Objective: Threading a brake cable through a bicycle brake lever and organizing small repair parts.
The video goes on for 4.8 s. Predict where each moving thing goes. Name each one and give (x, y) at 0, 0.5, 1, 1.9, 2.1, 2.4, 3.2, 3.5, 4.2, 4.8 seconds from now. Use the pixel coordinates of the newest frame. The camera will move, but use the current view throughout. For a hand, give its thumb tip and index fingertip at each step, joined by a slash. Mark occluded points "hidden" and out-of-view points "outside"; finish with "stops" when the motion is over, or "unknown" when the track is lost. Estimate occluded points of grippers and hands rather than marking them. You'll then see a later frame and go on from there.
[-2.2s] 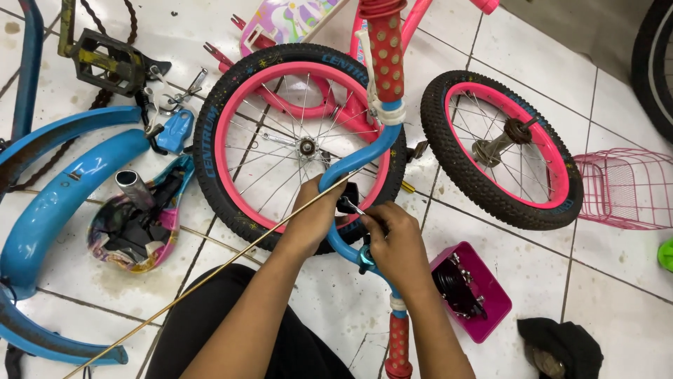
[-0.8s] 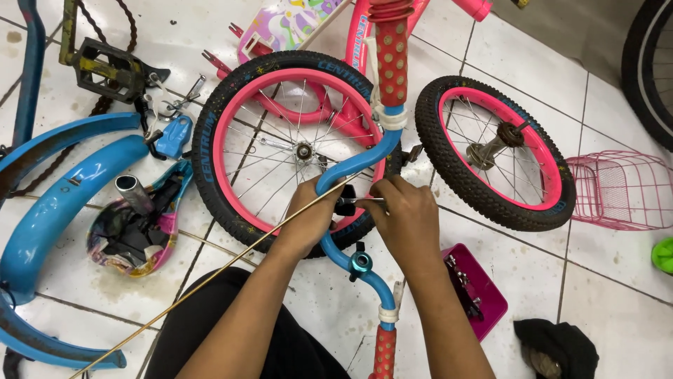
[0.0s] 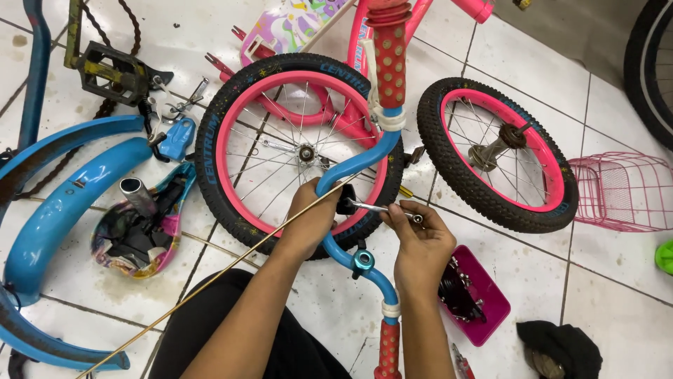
small silver wrench: (385, 211) (380, 207) (375, 185) (378, 214) (380, 218) (374, 219) (376, 202) (375, 190) (369, 184) (374, 209)
left hand: (338, 185)/(342, 199) (343, 181)/(346, 197) (338, 196)/(346, 208) (335, 192)/(341, 202) (330, 190)/(330, 201) (331, 189)/(335, 198) (335, 190)/(343, 191) (337, 192)/(346, 197) (328, 188)/(339, 197) (323, 186)/(331, 193)
right hand: (390, 209)/(400, 206) (379, 201)/(392, 195) (375, 174)/(385, 161) (387, 209)/(394, 221) (393, 213)/(401, 227) (387, 217)/(396, 232) (380, 199)/(384, 196) (377, 181)/(381, 176) (361, 177)/(367, 177) (380, 220)/(376, 208)

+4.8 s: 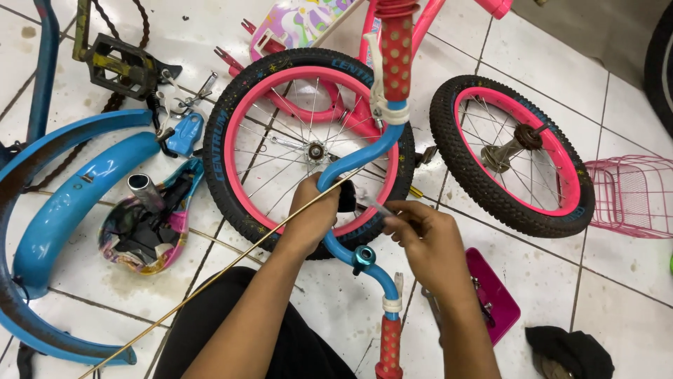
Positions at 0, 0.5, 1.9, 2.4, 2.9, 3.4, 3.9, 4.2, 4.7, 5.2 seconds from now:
small silver wrench: (383, 211) (379, 208) (371, 206) (357, 213) (359, 210) (376, 206) (378, 210) (380, 211) (375, 214) (369, 214)
left hand: (331, 186)/(339, 192) (354, 193)/(361, 202) (343, 195)/(349, 210) (332, 185)/(341, 199) (327, 182)/(338, 192) (327, 182)/(336, 195) (351, 175)/(350, 192) (352, 174)/(354, 189) (345, 181)/(348, 195) (343, 191)/(344, 198)
right hand: (389, 221)/(385, 209) (356, 217)/(366, 207) (370, 205)/(367, 205) (351, 218)/(356, 221) (342, 215)/(348, 222) (354, 214)/(362, 210) (361, 215)/(364, 210) (365, 217)/(366, 212) (359, 219)/(367, 211) (372, 217)/(370, 215)

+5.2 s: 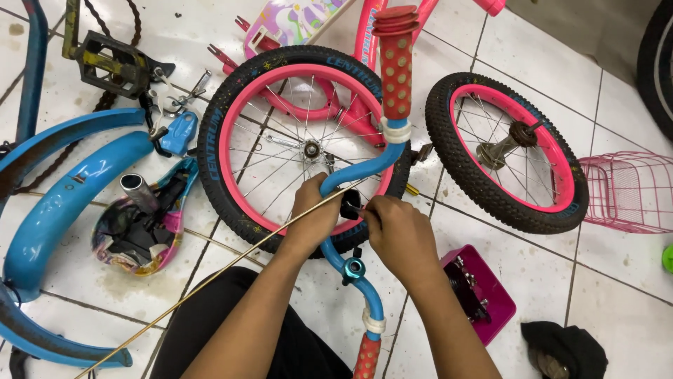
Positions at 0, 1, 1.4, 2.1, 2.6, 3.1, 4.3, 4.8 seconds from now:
small silver wrench: (365, 212) (361, 206) (354, 211) (352, 212) (348, 216) (378, 206) (352, 211) (357, 213)
right hand: (368, 215)/(366, 213) (374, 208)/(367, 206) (343, 237)/(362, 202) (347, 228)/(360, 193) (345, 226)/(360, 204) (360, 215)/(373, 206) (342, 233)/(355, 196) (346, 218)/(347, 186)

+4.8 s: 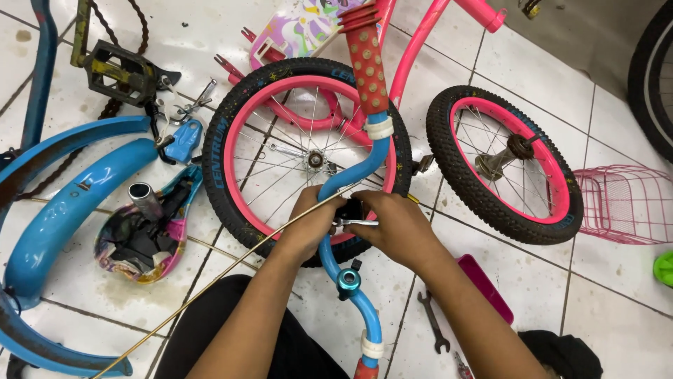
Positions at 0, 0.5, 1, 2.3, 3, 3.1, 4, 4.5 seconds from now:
small silver wrench: (361, 222) (365, 218) (368, 214) (358, 213) (355, 211) stops
left hand: (344, 198)/(346, 205) (348, 194)/(350, 199) (341, 196)/(343, 201) (342, 192)/(344, 201) (346, 195)/(349, 202) (345, 193)/(348, 200) (334, 188)/(339, 198) (335, 185)/(340, 194)
right hand: (350, 227)/(351, 196) (357, 224)/(349, 191) (365, 218)/(361, 210) (355, 218)/(362, 213) (361, 214)/(359, 211) (363, 215)/(362, 211) (339, 235)/(347, 191) (353, 214)/(355, 198)

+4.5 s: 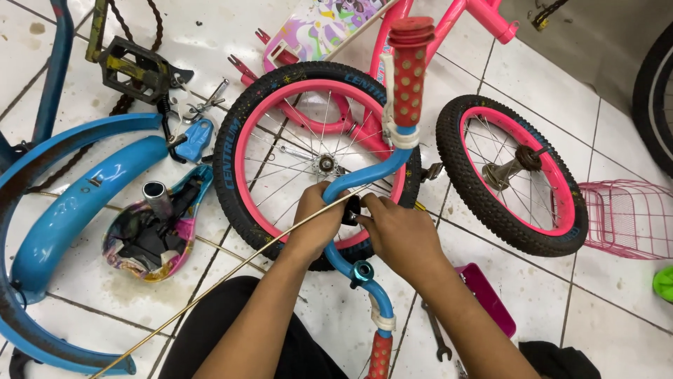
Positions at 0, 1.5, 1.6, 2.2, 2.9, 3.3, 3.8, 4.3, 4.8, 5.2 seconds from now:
blue handlebar with red grips: (329, 222) (326, 218) (326, 218) (325, 216) (317, 213) (326, 218) stops
small silver wrench: (361, 217) (361, 208) (360, 209) (351, 209) (348, 220) (375, 212) (361, 213) (363, 211) stops
left hand: (347, 190)/(351, 199) (344, 187)/(348, 200) (343, 189)/(348, 202) (340, 187)/(344, 200) (330, 183)/(335, 196) (341, 186)/(344, 199) (347, 192)/(351, 205) stops
right hand: (364, 219)/(365, 203) (351, 221)/(355, 215) (354, 222)/(356, 214) (362, 221)/(357, 214) (367, 224)/(360, 214) (377, 217)/(373, 208) (371, 218)/(362, 217) (380, 214)/(376, 212) (382, 218)/(374, 214) (376, 214)/(373, 207)

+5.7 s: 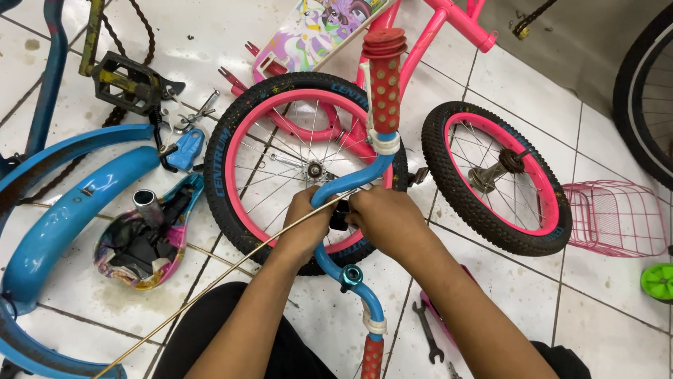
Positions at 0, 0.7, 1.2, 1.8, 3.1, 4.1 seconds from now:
small silver wrench: (350, 215) (344, 220) (333, 219) (358, 213) (344, 211) (345, 211)
right hand: (355, 218)/(352, 214) (341, 235)/(350, 201) (347, 227)/(340, 191) (358, 218)/(352, 214) (359, 219)/(348, 211) (351, 218)/(343, 212)

